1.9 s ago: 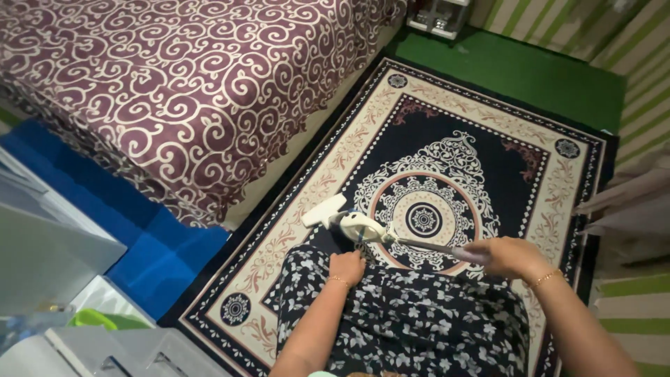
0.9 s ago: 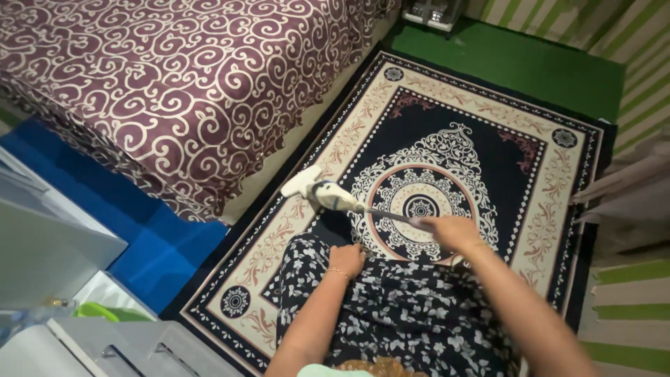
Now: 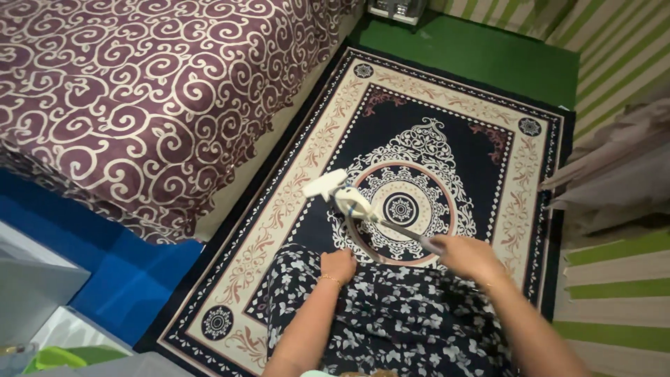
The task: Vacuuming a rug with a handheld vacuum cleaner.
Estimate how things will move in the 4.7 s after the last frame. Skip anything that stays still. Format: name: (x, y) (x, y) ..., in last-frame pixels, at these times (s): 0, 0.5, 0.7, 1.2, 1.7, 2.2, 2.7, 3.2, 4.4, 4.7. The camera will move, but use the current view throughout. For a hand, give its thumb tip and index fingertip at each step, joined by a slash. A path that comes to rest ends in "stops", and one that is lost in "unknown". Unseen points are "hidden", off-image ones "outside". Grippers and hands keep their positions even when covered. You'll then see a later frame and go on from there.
white stick vacuum cleaner: (355, 204) (342, 177) (363, 189) (389, 214) (368, 165) (368, 153) (367, 165) (371, 144) (414, 192) (419, 181)
right hand: (441, 257)/(430, 240) (416, 224)/(409, 211) (448, 239)/(442, 228) (448, 287)/(443, 271) (404, 212)/(399, 205) (397, 208)/(398, 197) (395, 203)/(396, 203) (413, 186)/(408, 181) (439, 242)/(438, 239) (451, 245)/(452, 236)

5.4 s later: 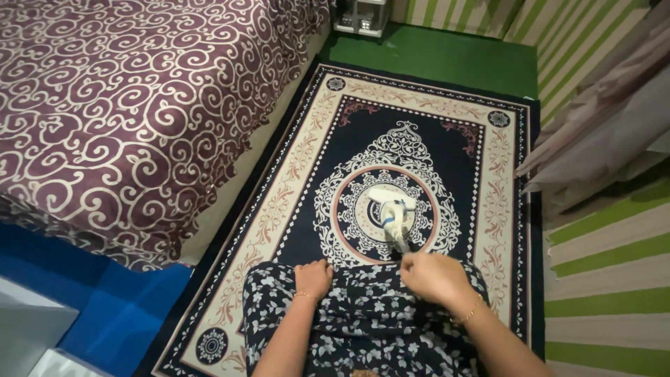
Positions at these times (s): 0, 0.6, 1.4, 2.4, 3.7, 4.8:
white stick vacuum cleaner: (394, 220) (407, 180) (400, 221) (433, 202) (448, 189) (459, 174)
right hand: (404, 271)/(405, 272) (445, 219)/(444, 213) (391, 289)/(392, 286) (457, 255)/(454, 255) (466, 242)/(463, 240) (473, 234)/(468, 232)

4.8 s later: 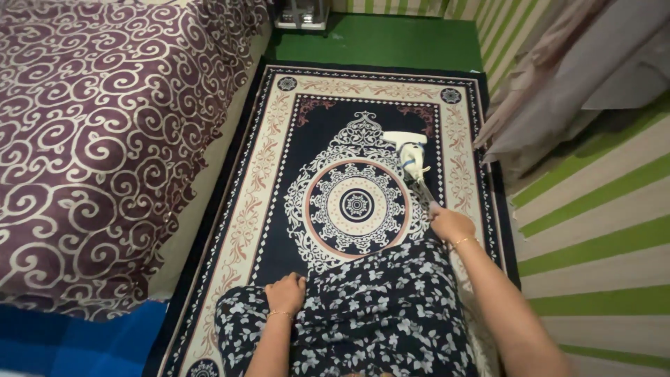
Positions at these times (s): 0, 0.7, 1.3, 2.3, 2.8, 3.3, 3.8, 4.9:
white stick vacuum cleaner: (412, 162) (412, 205) (426, 158) (424, 194) (439, 169) (428, 204) (435, 186) (439, 205)
right hand: (435, 219)/(431, 218) (414, 259)/(416, 255) (447, 214)/(444, 212) (418, 254)/(417, 253) (453, 230)/(453, 230) (425, 246)/(425, 246) (423, 225)/(420, 228) (424, 250)/(425, 247)

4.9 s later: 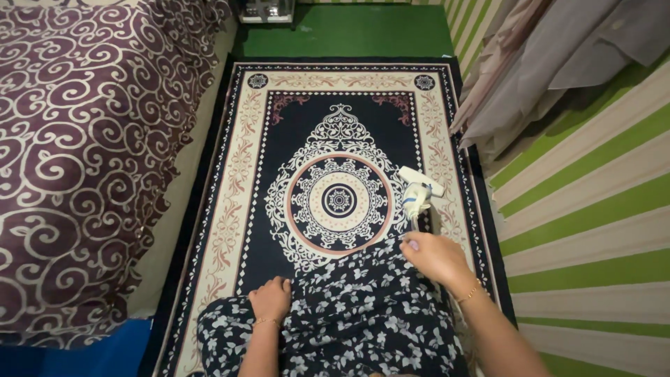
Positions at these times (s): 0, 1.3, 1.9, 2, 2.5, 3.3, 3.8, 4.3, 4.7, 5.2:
white stick vacuum cleaner: (416, 200) (418, 198) (436, 168) (439, 163) (424, 176) (414, 152) (417, 147) (378, 187) (379, 169) (376, 177)
left hand: (287, 282)/(283, 284) (287, 280)/(283, 282) (287, 280)/(282, 283) (287, 281)/(282, 283) (290, 279)/(284, 282) (285, 280)/(280, 285) (284, 279)/(279, 283) (288, 276)/(282, 281) (287, 277)/(282, 282) (341, 250)/(338, 249)
right hand: (404, 247)/(406, 243) (403, 236)/(407, 235) (432, 213)/(431, 213) (439, 211)/(438, 210) (426, 213)/(425, 212) (409, 204)/(409, 203) (415, 194)/(414, 194) (403, 236)/(402, 234) (398, 212)/(397, 211) (383, 226)/(385, 224)

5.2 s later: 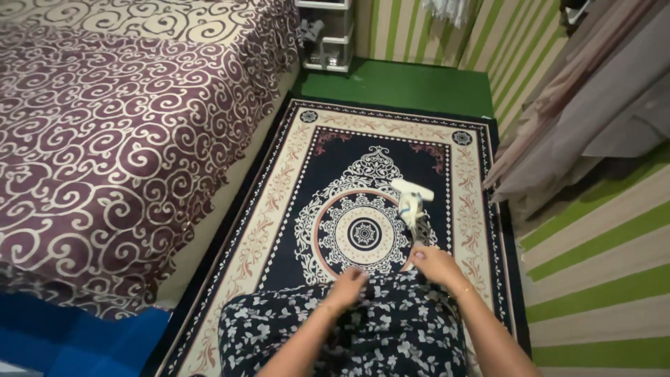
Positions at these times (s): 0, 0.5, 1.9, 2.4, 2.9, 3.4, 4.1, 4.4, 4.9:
white stick vacuum cleaner: (411, 209) (398, 256) (363, 247) (355, 216) (355, 219) (354, 222) (345, 198) (344, 224) (344, 214)
left hand: (368, 274)/(364, 273) (393, 289)/(391, 294) (387, 295)/(388, 301) (366, 255)/(365, 260) (373, 265)/(374, 271) (375, 267)/(368, 254) (342, 256)/(337, 248) (353, 282)/(348, 281) (356, 258)/(353, 256)
right hand: (412, 257)/(413, 256) (414, 253)/(416, 242) (419, 269)/(422, 271) stops

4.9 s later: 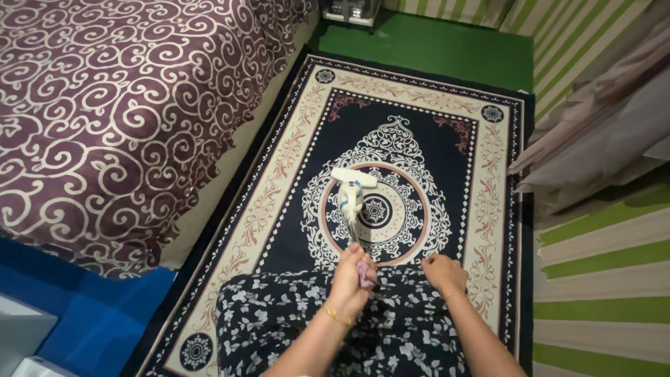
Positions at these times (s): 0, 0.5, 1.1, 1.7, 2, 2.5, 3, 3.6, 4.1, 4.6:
white stick vacuum cleaner: (351, 201) (347, 175) (347, 212) (346, 179) (345, 175) (343, 203) (344, 180) (340, 197) (341, 196) (348, 167)
left hand: (360, 249)/(357, 246) (342, 226)/(340, 223) (357, 266)/(356, 259) (350, 222)/(347, 216) (349, 231)/(345, 229) (360, 266)/(355, 258) (353, 235)/(349, 229) (354, 251)/(350, 256) (373, 247)/(369, 241) (352, 227)/(353, 222)
right hand: (425, 260)/(428, 262) (424, 260)/(428, 261) (425, 259)/(429, 260) (423, 258)/(428, 259) (424, 258)/(429, 258) (424, 259)/(428, 259) (422, 259)/(426, 259) (421, 259)/(426, 259) (417, 261)/(424, 262) (383, 274)/(385, 269)

